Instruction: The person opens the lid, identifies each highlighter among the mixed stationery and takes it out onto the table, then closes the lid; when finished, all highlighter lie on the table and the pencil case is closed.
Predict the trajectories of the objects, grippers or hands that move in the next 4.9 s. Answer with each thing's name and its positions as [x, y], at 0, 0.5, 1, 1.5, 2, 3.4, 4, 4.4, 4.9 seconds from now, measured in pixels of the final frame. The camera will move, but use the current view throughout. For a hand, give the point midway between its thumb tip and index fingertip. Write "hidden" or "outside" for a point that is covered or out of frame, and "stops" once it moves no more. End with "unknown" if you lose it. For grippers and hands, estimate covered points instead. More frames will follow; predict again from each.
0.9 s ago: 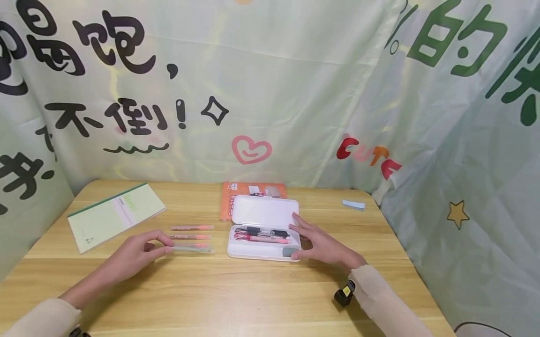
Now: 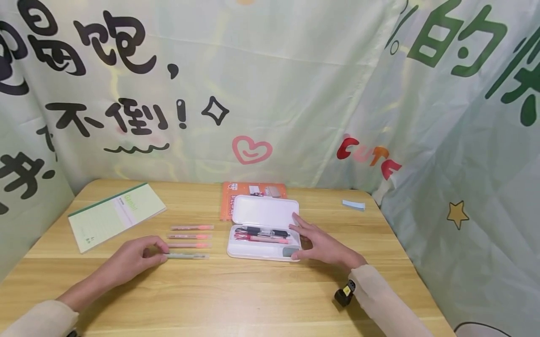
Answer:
pink highlighter: [268, 240] [268, 240] [268, 240] [268, 240] [268, 240] [269, 240] [267, 237] [250, 225] [211, 232]
left hand: [170, 257] [171, 257] [170, 257] [178, 245] [218, 234] [261, 242] [257, 238] [237, 227] [198, 233]

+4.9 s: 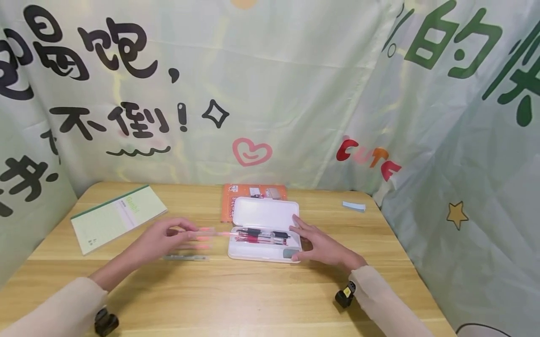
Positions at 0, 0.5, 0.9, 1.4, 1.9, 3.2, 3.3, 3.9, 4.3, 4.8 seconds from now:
pink highlighter: [211, 233] [188, 257] [184, 270] [181, 270] [182, 269] [192, 271] stops
left hand: [199, 234] [169, 257] [166, 268] [165, 271] [167, 271] [229, 229] [236, 226] [247, 228] [247, 228] [243, 216]

